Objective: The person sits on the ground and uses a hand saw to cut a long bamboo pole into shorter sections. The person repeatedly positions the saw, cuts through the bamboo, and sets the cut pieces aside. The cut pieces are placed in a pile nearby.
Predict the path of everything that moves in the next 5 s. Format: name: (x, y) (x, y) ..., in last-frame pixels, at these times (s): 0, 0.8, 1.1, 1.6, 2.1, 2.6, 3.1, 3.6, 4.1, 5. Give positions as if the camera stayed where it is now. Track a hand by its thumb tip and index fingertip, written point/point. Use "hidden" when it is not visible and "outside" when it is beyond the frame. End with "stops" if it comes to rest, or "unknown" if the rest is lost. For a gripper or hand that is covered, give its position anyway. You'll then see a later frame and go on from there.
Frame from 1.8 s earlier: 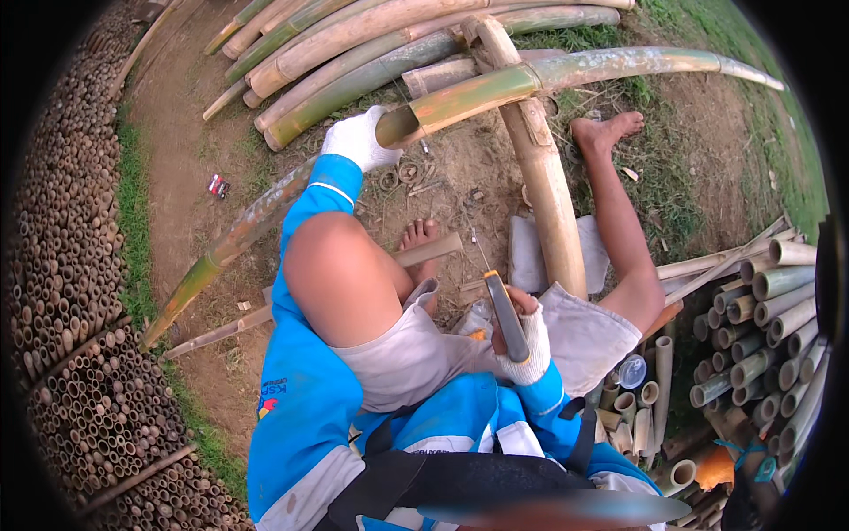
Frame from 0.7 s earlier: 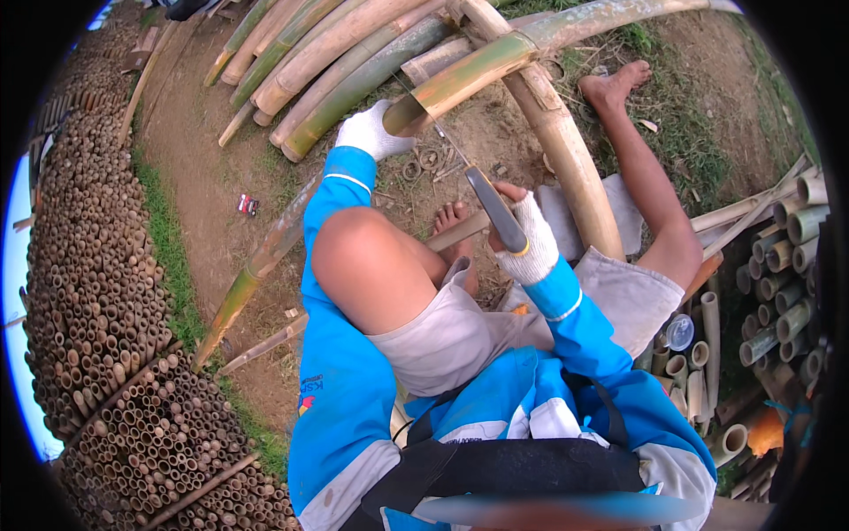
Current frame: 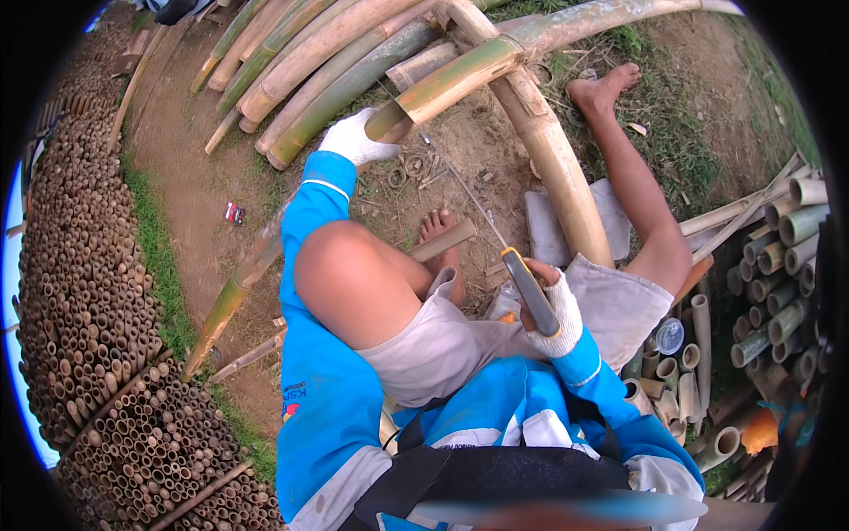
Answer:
hand saw with yellow and black handle: (496, 234) (508, 251) (437, 151) (417, 135) (445, 166) (509, 255) (443, 160) (416, 126) (454, 170) (469, 197)
long bamboo pole: (557, 27) (559, 27) (561, 27) (574, 22) (587, 17) (567, 25) (564, 26) stops
short bamboo section with tapered end: (261, 254) (263, 246) (261, 250) (256, 255) (268, 238) (268, 236) (263, 242) stops
right hand: (513, 301)/(519, 258) (516, 298)/(522, 253) (470, 222)/(472, 178) (446, 213)/(449, 164) (474, 248)/(483, 201) (518, 311)/(526, 266) (471, 233)/(474, 185) (455, 194)/(453, 151) (484, 239)/(486, 198) (494, 271)/(502, 229)

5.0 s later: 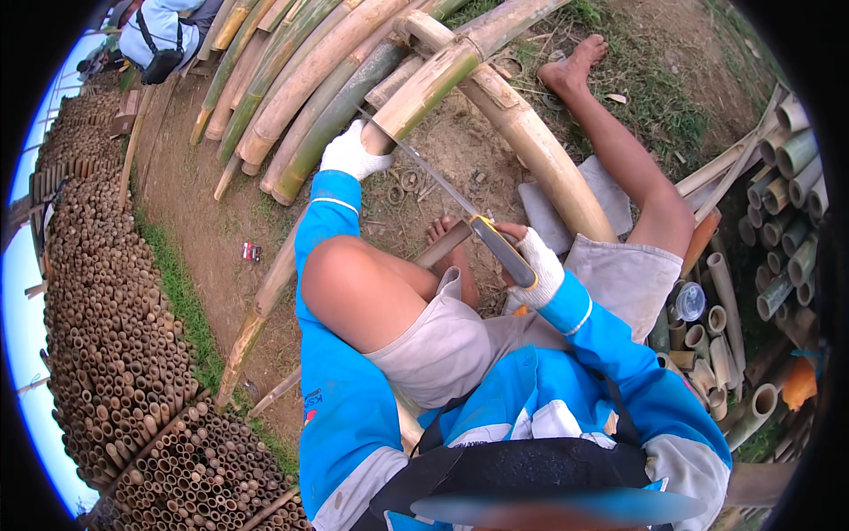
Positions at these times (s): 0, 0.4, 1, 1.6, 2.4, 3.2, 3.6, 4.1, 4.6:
hand saw with yellow and black handle: (459, 199) (409, 156) (408, 154) (403, 149) (428, 169) (495, 229) (408, 149) (492, 226) (461, 208)
long bamboo pole: (513, 19) (512, 15) (518, 13) (515, 16) (519, 16) (542, 4) (541, 4) (532, 10) (529, 14)
short bamboo section with tapered end: (276, 276) (273, 285) (241, 344) (241, 352) (245, 346) (267, 306) (269, 306) (264, 315) (251, 337)
right hand: (496, 266)/(496, 224) (449, 217)/(446, 176) (457, 219)/(453, 182) (455, 221)/(451, 180) (472, 242)/(469, 203) (527, 286)/(523, 251) (447, 204)/(442, 167) (520, 288)/(520, 248) (506, 293)/(501, 248)

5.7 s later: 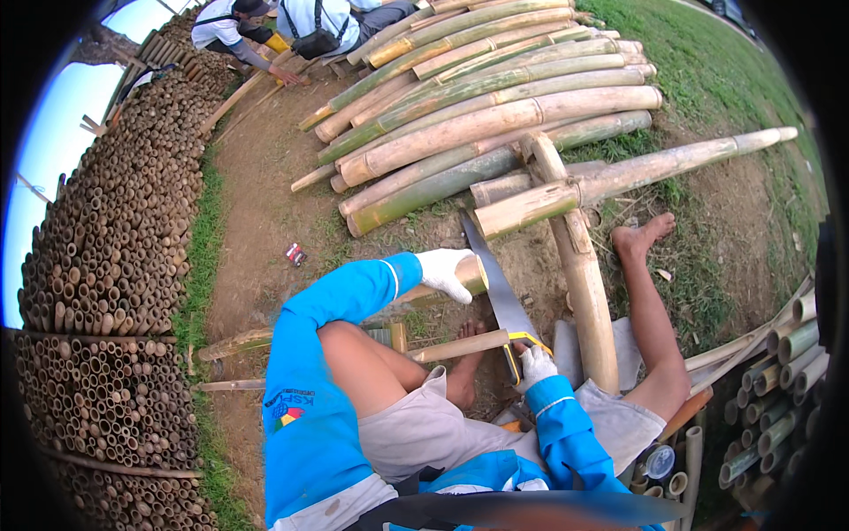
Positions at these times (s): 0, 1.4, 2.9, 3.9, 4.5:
short bamboo section with tapered end: (365, 307) (371, 315) (405, 300) stops
right hand: (513, 381)/(515, 343) (505, 376)/(508, 359) (394, 407)/(375, 376) (408, 417)/(390, 385) (406, 416)/(391, 384)

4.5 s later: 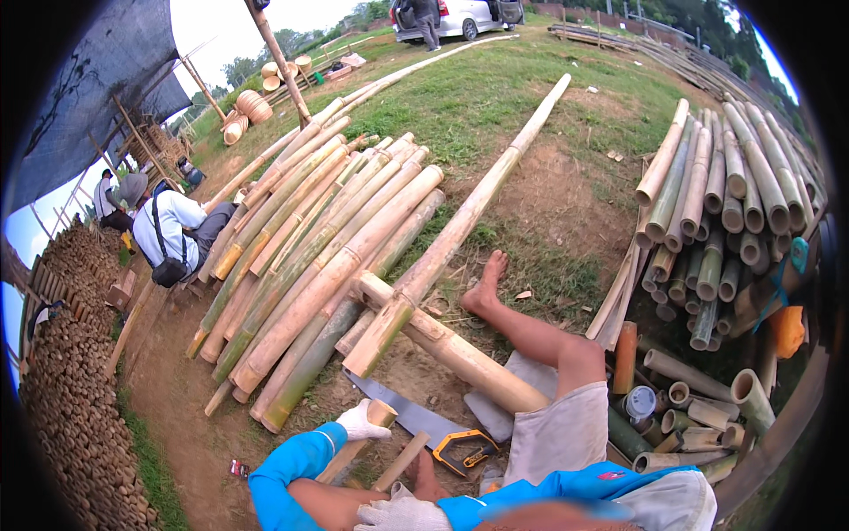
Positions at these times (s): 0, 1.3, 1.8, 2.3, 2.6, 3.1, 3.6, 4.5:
short bamboo section with tapered end: (340, 461) (304, 505) (302, 506) (302, 505) (300, 505) (291, 516) (309, 498) (301, 511)
right hand: outside/(359, 518) outside outside outside/(389, 525) (459, 472)/(446, 462) (475, 465)/(470, 458) (476, 477)/(473, 466) (476, 478)/(475, 466)

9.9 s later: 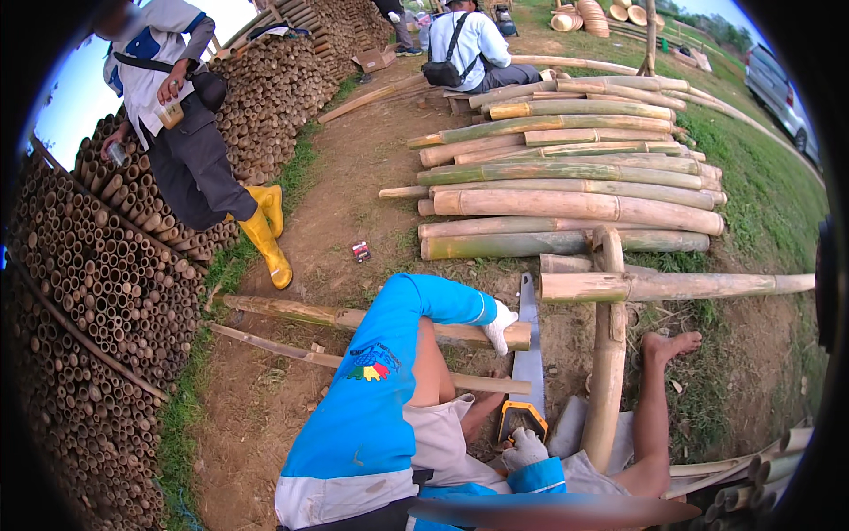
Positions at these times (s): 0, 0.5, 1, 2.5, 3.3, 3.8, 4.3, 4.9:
left hand: (501, 356)/(509, 319) (499, 353)/(507, 319) (499, 353)/(507, 319) (499, 353)/(506, 318) (487, 344)/(496, 316) (469, 349)/(480, 341) (477, 339)/(491, 330) (487, 336)/(501, 327)

